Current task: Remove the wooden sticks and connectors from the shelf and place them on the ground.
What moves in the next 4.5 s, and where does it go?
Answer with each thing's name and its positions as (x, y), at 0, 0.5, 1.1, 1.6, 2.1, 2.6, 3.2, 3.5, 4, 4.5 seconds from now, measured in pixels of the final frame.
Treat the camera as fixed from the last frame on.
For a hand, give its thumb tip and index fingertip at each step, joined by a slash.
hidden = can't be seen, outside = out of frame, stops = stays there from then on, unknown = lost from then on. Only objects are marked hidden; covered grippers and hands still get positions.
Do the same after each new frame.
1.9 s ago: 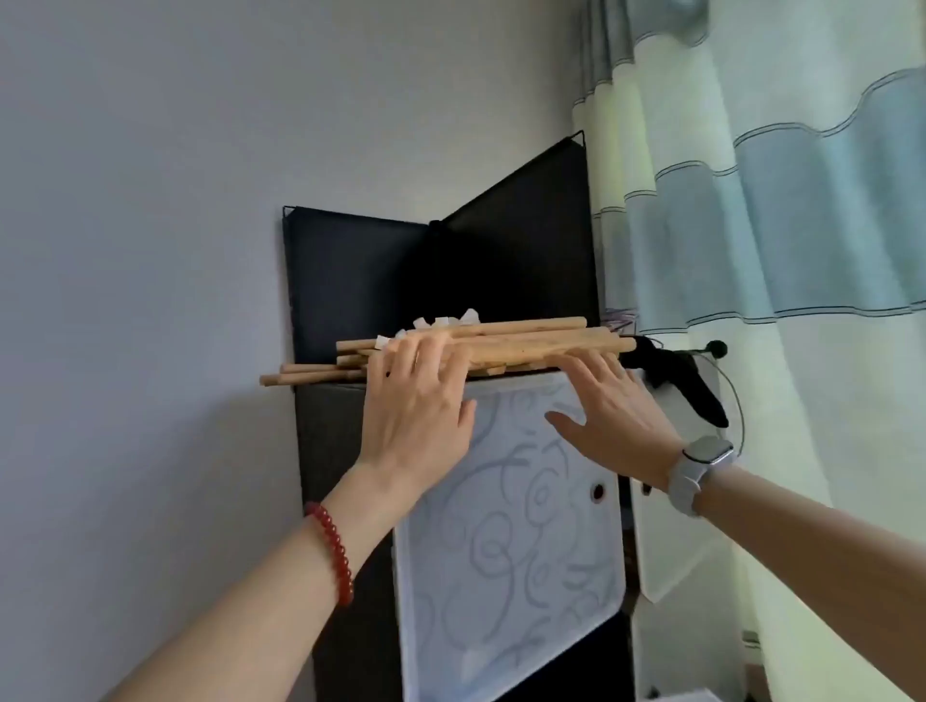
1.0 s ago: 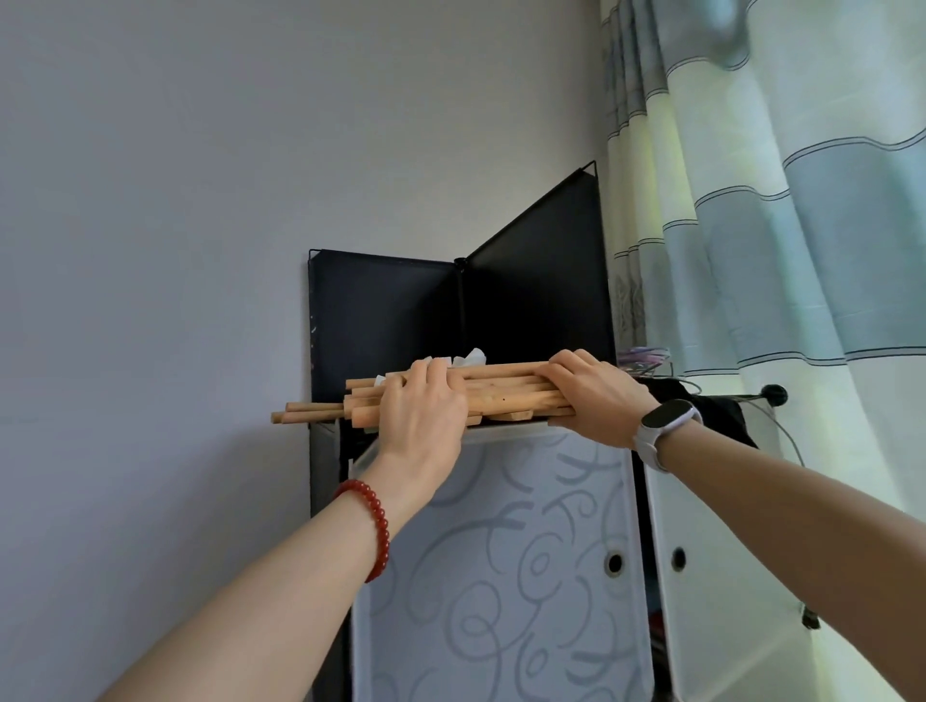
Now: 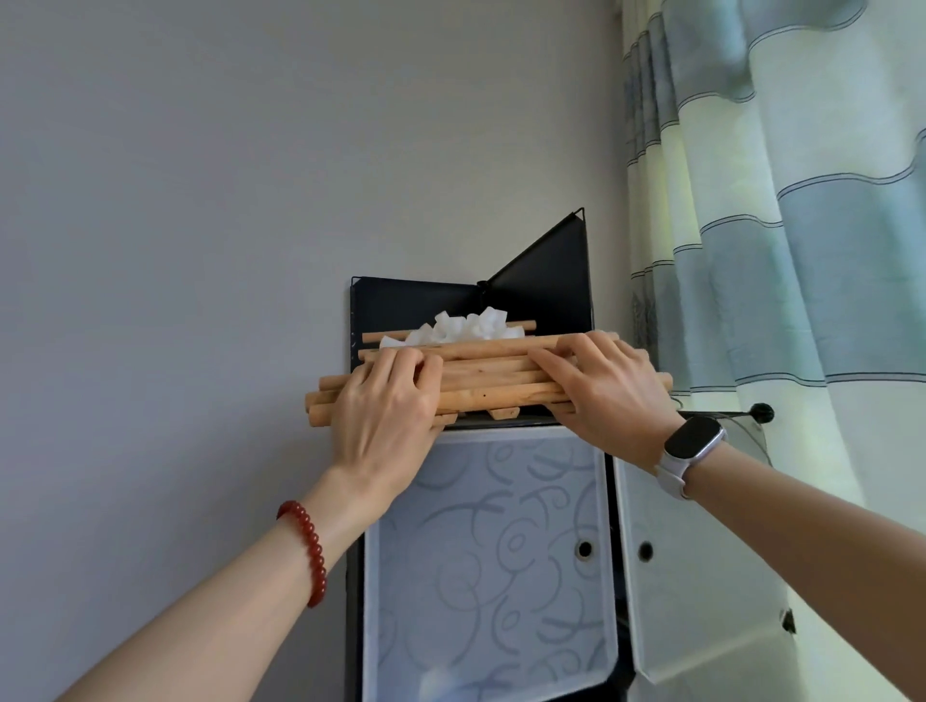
stack of slatted wooden panels: (485, 385) (485, 544) hidden hidden hidden hidden hidden hidden hidden hidden
bunch of short wooden sticks: (477, 347) (523, 428) hidden hidden hidden hidden hidden hidden hidden hidden
small handful of white plastic connectors: (420, 334) (451, 386) hidden hidden hidden hidden hidden hidden hidden hidden
handful of white plastic connectors: (475, 326) (489, 391) hidden hidden hidden hidden hidden hidden hidden hidden
left hand: (420, 434)/(419, 385) (333, 563)/(358, 508) unknown
right hand: (558, 413)/(547, 361) (695, 613)/(660, 510) unknown

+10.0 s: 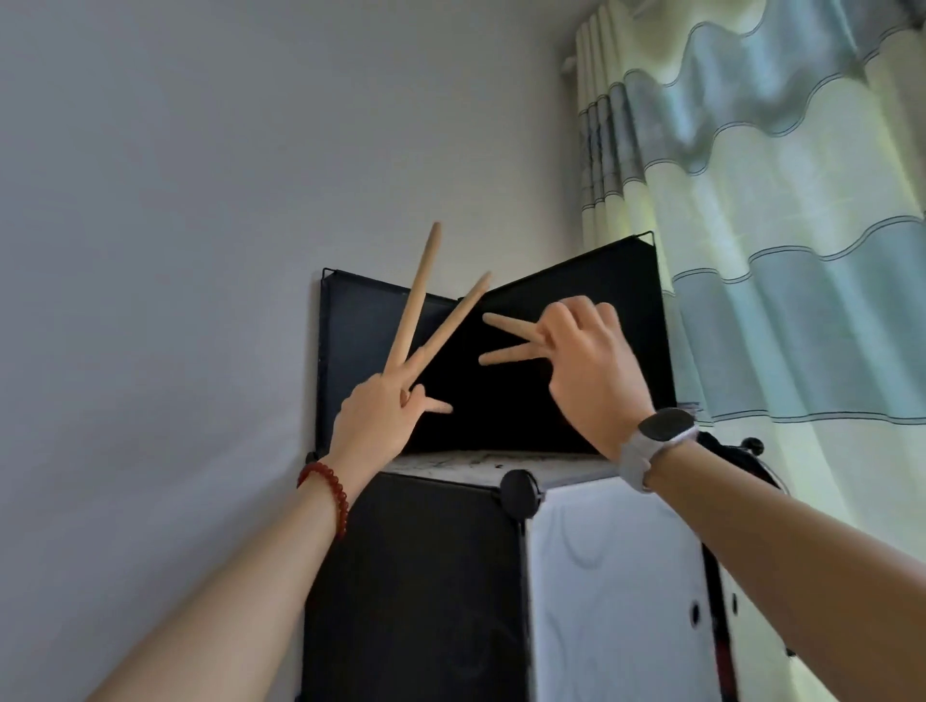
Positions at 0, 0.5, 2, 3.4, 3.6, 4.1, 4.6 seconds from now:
bunch of long wooden sticks: (415, 344) outside hidden hidden hidden hidden hidden
small bunch of long wooden sticks: (528, 340) outside hidden hidden hidden hidden hidden
left hand: (422, 382)/(432, 335) outside unknown
right hand: (568, 341)/(546, 333) outside unknown

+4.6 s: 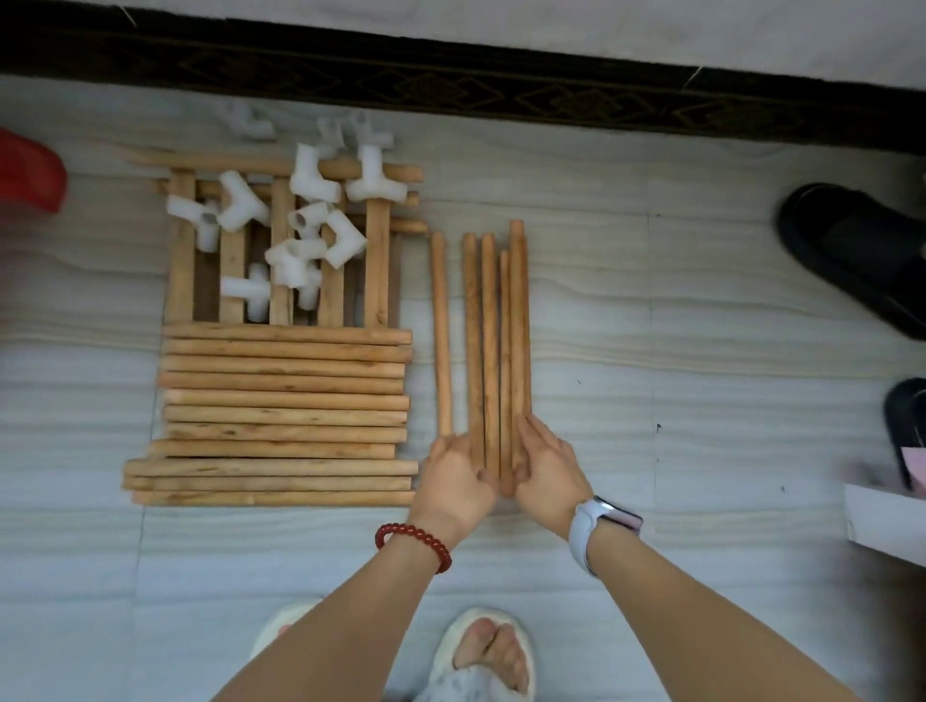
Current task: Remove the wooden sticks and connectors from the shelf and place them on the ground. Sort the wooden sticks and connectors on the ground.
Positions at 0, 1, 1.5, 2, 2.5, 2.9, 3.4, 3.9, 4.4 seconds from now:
small wooden mallet: hidden hidden hidden hidden hidden hidden (701, 538) (578, 374) (571, 387)

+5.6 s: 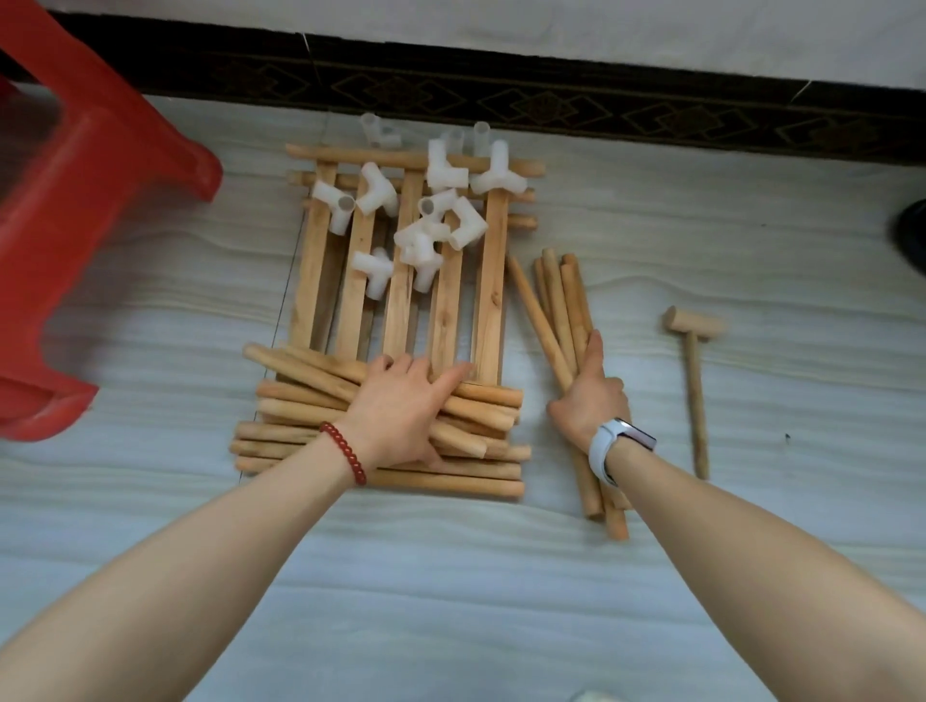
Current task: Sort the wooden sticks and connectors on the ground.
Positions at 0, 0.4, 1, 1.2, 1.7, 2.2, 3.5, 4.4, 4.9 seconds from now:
stack of slatted wooden panels: (396, 318) (396, 318) (396, 318) (396, 318) (396, 318) (396, 318) (396, 318) (396, 328) (411, 393)
bunch of long wooden sticks: (567, 379) (568, 382) (585, 384) (547, 366) (413, 372) (486, 348) (620, 478) stops
small bunch of long wooden sticks: (593, 391) (592, 390) (607, 391) (574, 373) (444, 373) (513, 351) (666, 483) stops
bunch of short wooden sticks: (383, 401) (382, 408) (366, 373) (248, 492) (175, 565) outside stops
pair of short wooden sticks: (389, 417) (389, 417) (389, 417) (389, 417) (389, 417) (389, 417) (242, 508) (145, 557) (128, 559)
left hand: (451, 456)/(469, 357) (446, 420)/(459, 377) (403, 380)/(380, 337) (279, 416)/(232, 400) (185, 492)/(88, 486) (389, 486)/(360, 385) (248, 467)/(212, 447) (179, 506)/(124, 474) (383, 439)/(335, 380)
right hand: (562, 403)/(600, 330) (564, 402)/(598, 328) (560, 398)/(613, 325) (526, 389)/(575, 300) (409, 398)/(438, 298) (481, 379)/(510, 281) (465, 443)/(453, 386) (432, 475)/(375, 428) (437, 549)/(402, 531)

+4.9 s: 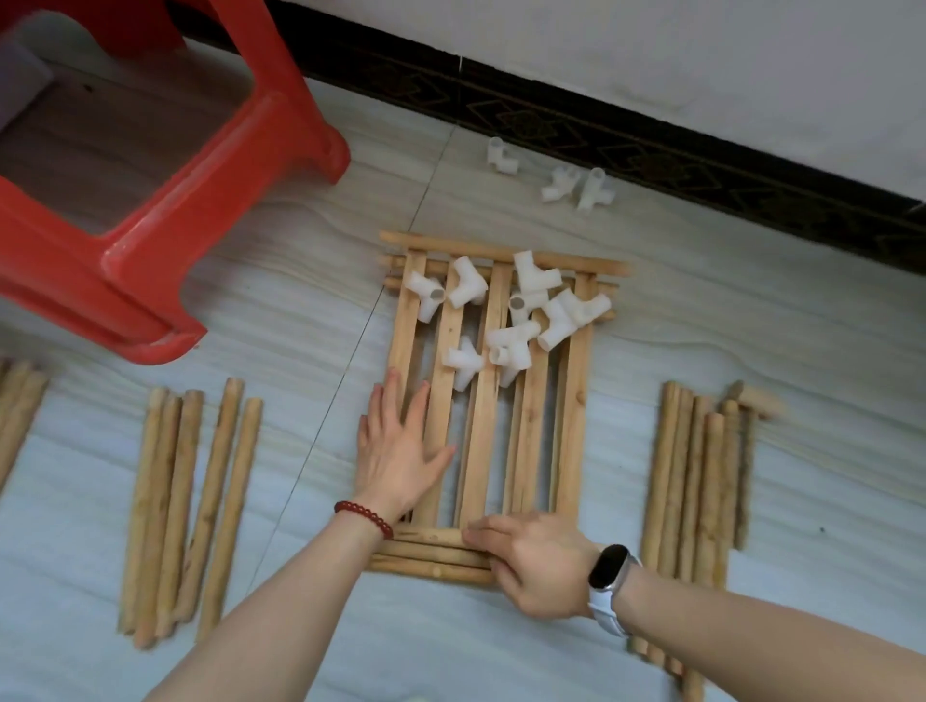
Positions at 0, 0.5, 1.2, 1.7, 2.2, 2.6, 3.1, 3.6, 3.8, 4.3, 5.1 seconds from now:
stack of slatted wooden panels: (486, 405) (486, 428) stops
small handful of white plastic connectors: (451, 313) (460, 314) (464, 326) (354, 391) (244, 566) (193, 598) (152, 628) (152, 628) (152, 628) (152, 628) hidden
handful of white plastic connectors: (524, 318) (522, 337) (525, 356) (530, 364) (398, 426) (263, 558) (260, 595) (260, 595) (260, 595) (260, 595) hidden
pair of white plastic connectors: (573, 316) (573, 316) (573, 316) (573, 316) (573, 316) (573, 316) (573, 316) (522, 411) (526, 426) (263, 601) hidden
left hand: (453, 440)/(421, 376) (489, 405)/(504, 289) (468, 353)/(475, 312) (372, 418)/(365, 383) (251, 585)/(252, 549) (190, 620)/(212, 581) (246, 601)/(235, 532) (463, 551)/(452, 475) (447, 541)/(449, 480) (177, 611)/(165, 564) (502, 217)/(492, 170)
right hand: (489, 553)/(456, 528) (496, 367)/(500, 285) (515, 401)/(505, 330) (530, 397)/(515, 354) (413, 474)/(376, 445) (265, 586)/(240, 560) (388, 498)/(371, 474) (501, 424)/(502, 398) (510, 423)/(513, 416) (271, 628)/(255, 585) (557, 217)/(559, 180)

